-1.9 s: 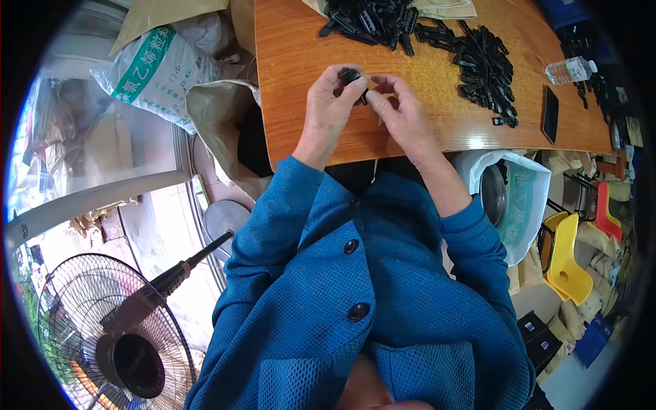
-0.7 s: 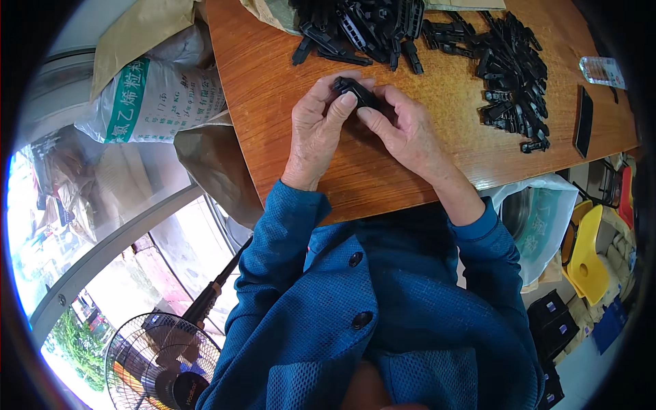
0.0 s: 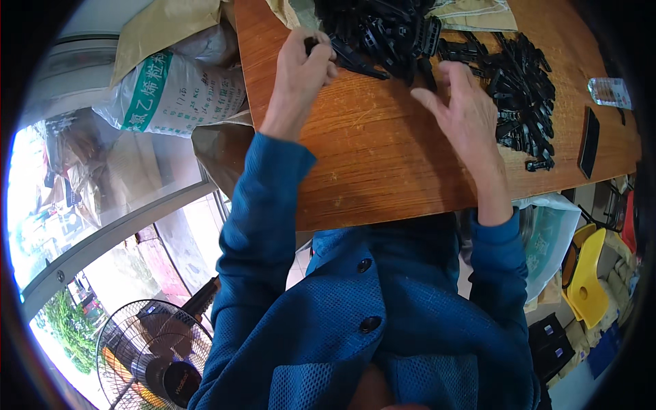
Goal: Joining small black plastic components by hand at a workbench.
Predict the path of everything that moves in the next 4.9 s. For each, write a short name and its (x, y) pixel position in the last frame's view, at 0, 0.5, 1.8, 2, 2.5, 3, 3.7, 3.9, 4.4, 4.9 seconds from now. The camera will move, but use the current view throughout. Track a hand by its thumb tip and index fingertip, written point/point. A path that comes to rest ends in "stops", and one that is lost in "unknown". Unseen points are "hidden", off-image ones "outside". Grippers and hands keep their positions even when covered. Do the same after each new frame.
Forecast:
black plastic clip assembly: (311, 45) hidden hidden (272, 233) (226, 185) (245, 176) hidden hidden hidden hidden
short black plastic piece: (426, 74) (430, 83) (306, 157) (289, 168) (240, 174) (246, 161) hidden hidden hidden hidden
long black plastic piece: hidden (331, 42) (281, 191) (267, 197) (234, 180) (246, 164) hidden hidden hidden hidden
long black plastic piece: (363, 69) (363, 69) (363, 69) (363, 69) (363, 69) (363, 69) (368, 79) (358, 87) (354, 125) (348, 128)
short black plastic piece: hidden hidden hidden hidden hidden hidden (456, 91) (427, 124) (358, 161) (345, 154)
left hand: (330, 39)/(330, 44) (344, 48)/(327, 43) (288, 205)/(286, 182) (267, 212)/(268, 194) (230, 174)/(224, 163) (239, 157)/(231, 142) (382, 94)/(369, 77) (373, 105)/(359, 93) (353, 170)/(341, 142) (350, 155)/(350, 143)
right hand: (422, 91)/(444, 70) (434, 97)/(441, 92) (302, 202)/(307, 183) (281, 210)/(288, 196) (397, 114)/(416, 89) (446, 55)/(450, 42) (464, 95)/(456, 73) (436, 129)/(427, 109) (363, 167)/(357, 156) (359, 159)/(356, 159)

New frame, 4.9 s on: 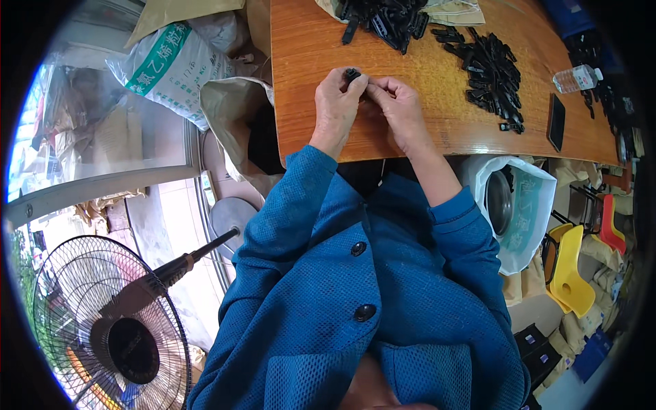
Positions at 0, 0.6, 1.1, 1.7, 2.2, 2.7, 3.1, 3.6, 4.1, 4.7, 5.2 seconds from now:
long black plastic piece: (354, 80) (368, 53) (374, 45) (361, 62) (350, 79) (342, 89) (343, 72) (343, 40) (343, 65) (342, 107) (346, 121)
short black plastic piece: (357, 80) (375, 46) (387, 36) (369, 58) (351, 80) (343, 91) (347, 67) (349, 31) (348, 59) (346, 109) hidden
long black plastic piece: (350, 31) (350, 31) (350, 31) (352, 36) (361, 67) (356, 76) (365, 66) (338, 20) (347, 47) (360, 94) (343, 105)
short black plastic piece: hidden (453, 43) (453, 43) (448, 45) (372, 75) (362, 78) (373, 67) (341, 16) (351, 45) (366, 96) hidden
long black plastic piece: hidden hidden hidden hidden hidden hidden hidden hidden (350, 1) (363, 53) (360, 93)
short black plastic piece: hidden hidden hidden hidden hidden hidden hidden hidden hidden (377, 59) (369, 101)
left hand: (362, 77)/(361, 73) (372, 41)/(375, 34) (381, 26)/(385, 22) (352, 40)/(342, 27) (372, 83)/(359, 52) (367, 80)/(359, 66) (373, 61)/(370, 55) (359, 13)/(357, 17) (347, 8)/outside (353, 63)/(360, 58) (363, 110)/(363, 98)
right hand: (367, 85)/(364, 89) (373, 55)/(372, 62) (383, 46)/(385, 47) (455, 52)/(459, 44) (384, 75)/(372, 70) (379, 85)/(374, 81) (374, 78)/(378, 75) (436, 43)/(440, 32) (447, 37)/(443, 30) (388, 57)/(373, 51) (377, 103)/(373, 101)

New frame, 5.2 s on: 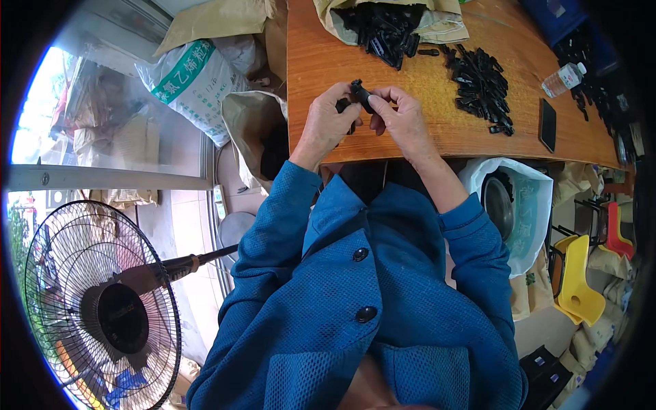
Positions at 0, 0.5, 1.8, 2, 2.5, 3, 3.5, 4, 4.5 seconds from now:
long black plastic piece: (347, 121) (324, 130) (275, 134) (280, 135) (319, 133) (318, 128) hidden hidden hidden
long black plastic piece: (344, 107) (328, 125) (277, 132) (282, 133) (320, 131) (319, 125) hidden hidden hidden
long black plastic piece: (357, 91) (314, 101) (278, 106) (281, 106) (324, 100) (315, 100) (327, 138) (279, 145) (273, 161)
short black plastic piece: (364, 97) (322, 102) (284, 108) (292, 108) (328, 104) (320, 101) hidden hidden hidden
left hand: (359, 105)/(360, 96) (324, 99)/(324, 96) (274, 107)/(279, 95) (280, 102)/(280, 101) (320, 100)/(323, 100) (310, 98)/(315, 92) (327, 119)/(333, 120) (278, 144)/(283, 143) (266, 163)/(271, 155)
right hand: (370, 97)/(367, 98) (333, 102)/(335, 102) (280, 121)/(289, 112) (294, 124)/(300, 107) (332, 102)/(329, 97) (334, 105)/(329, 97) (338, 144)/(330, 130) (294, 146)/(296, 140) (279, 171)/(279, 166)

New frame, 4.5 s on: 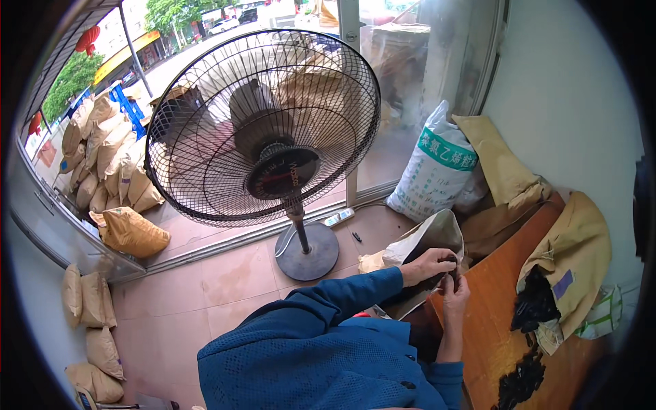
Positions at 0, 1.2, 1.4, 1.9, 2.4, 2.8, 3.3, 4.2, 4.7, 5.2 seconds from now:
long black plastic piece: (453, 269) (470, 255) (466, 268) (467, 271) (465, 267) (459, 275) (462, 287) (475, 290) stops
short black plastic piece: hidden (470, 255) (466, 268) (468, 275) (465, 269) (459, 278) (461, 293) (483, 298) (473, 299) (470, 295)
left hand: (454, 266)/(457, 266) (429, 246)/(429, 247) (454, 252)/(453, 251) (469, 266)/(469, 265) (465, 255)/(474, 257) (456, 267)/(468, 269) (463, 279)/(468, 281) (479, 287)/(483, 284) (475, 295)/(477, 291) (475, 289)/(476, 288)
right hand: (448, 275)/(446, 272) (466, 260)/(462, 268) (463, 270)/(460, 274) (462, 274)/(458, 278) (458, 271)/(463, 271) (450, 280)/(460, 281) (460, 295)/(449, 296) (480, 301)/(471, 308) (468, 304)/(473, 310) (463, 299)/(472, 304)

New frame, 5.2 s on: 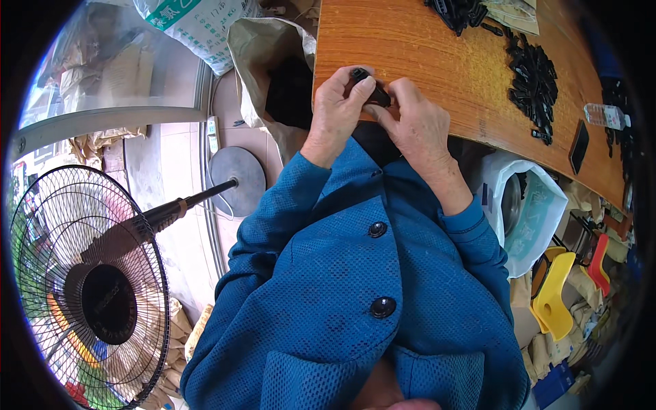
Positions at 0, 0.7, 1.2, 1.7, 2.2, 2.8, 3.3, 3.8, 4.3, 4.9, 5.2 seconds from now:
long black plastic piece: (367, 86) (305, 68) hidden hidden hidden hidden hidden hidden hidden hidden hidden
short black plastic piece: (375, 92) (312, 71) hidden hidden hidden hidden hidden hidden hidden hidden hidden
long black plastic piece: hidden hidden hidden outside (467, 8) (450, 29) (460, 15) (445, 19) (429, 25) (410, 98) (422, 98)
short black plastic piece: (492, 29) (492, 29) (488, 15) (499, 15) (466, 15) (448, 35) (457, 24) (440, 25) (422, 27) (407, 100) (417, 97)
long black plastic piece: hidden hidden hidden hidden hidden hidden hidden outside (457, 8) (432, 56) (438, 49)
short black plastic piece: hidden hidden hidden hidden hidden hidden hidden hidden hidden (499, 40) (458, 42)
left hand: (371, 80)/(372, 72) (304, 64)/(306, 52) outside/(495, 2) outside (467, 22)/(480, 11) (460, 31)/(461, 27) (469, 10)/(470, 11) outside outside/(441, 7) (417, 54)/(432, 61) (432, 57)/(435, 51)
right hand: (371, 107)/(393, 98) (368, 94)/(375, 67) (497, 29)/(492, 13) (512, 17)/(507, 18) (484, 21)/(475, 17) (457, 45)/(453, 44) (469, 30)/(467, 33) (514, 33)/(518, 26) (515, 35)/(513, 29) (493, 33)/(494, 29) (465, 53)/(469, 53)

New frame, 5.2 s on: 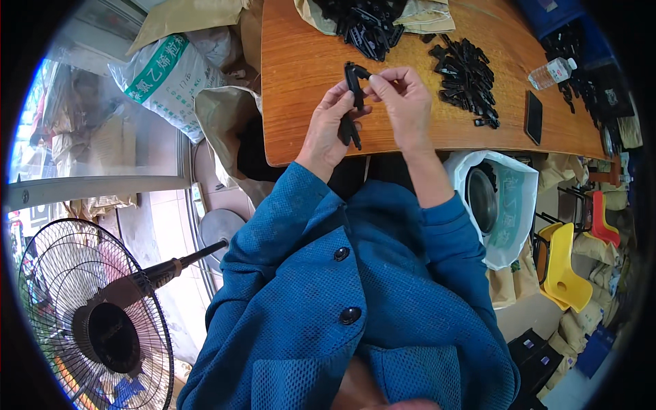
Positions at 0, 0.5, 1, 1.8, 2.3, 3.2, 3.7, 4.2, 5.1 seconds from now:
long black plastic piece: (350, 131) (347, 139) (317, 133) (238, 101) hidden hidden hidden hidden hidden
short black plastic piece: (350, 131) (347, 139) (317, 133) (238, 101) hidden hidden hidden hidden hidden
long black plastic piece: (354, 84) (347, 83) (322, 92) (235, 97) hidden hidden hidden hidden hidden
short black plastic piece: (363, 73) (352, 85) (332, 98) (242, 99) hidden hidden hidden hidden hidden
long black plastic piece: hidden hidden hidden hidden hidden (380, 49) (366, 64) (363, 55) (364, 14)
short black plastic piece: hidden hidden hidden hidden (432, 36) (407, 50) (375, 68) (367, 57) (364, 14)
left hand: (348, 93)/(353, 86) (353, 96)/(345, 80) (321, 89)/(326, 88) (237, 96)/(237, 90) (359, 27)/(371, 21) (390, 43)/(388, 42) (373, 52)/(377, 64) (373, 62)/(370, 55) (376, 11)/(377, 19)
right hand: (370, 80)/(376, 78) (359, 94)/(365, 95) (329, 98)/(335, 89) (337, 78)/(346, 51) (441, 36)/(433, 27) (415, 58)/(410, 43) (377, 78)/(379, 72) (375, 64)/(375, 64) (407, 42)/(416, 40)

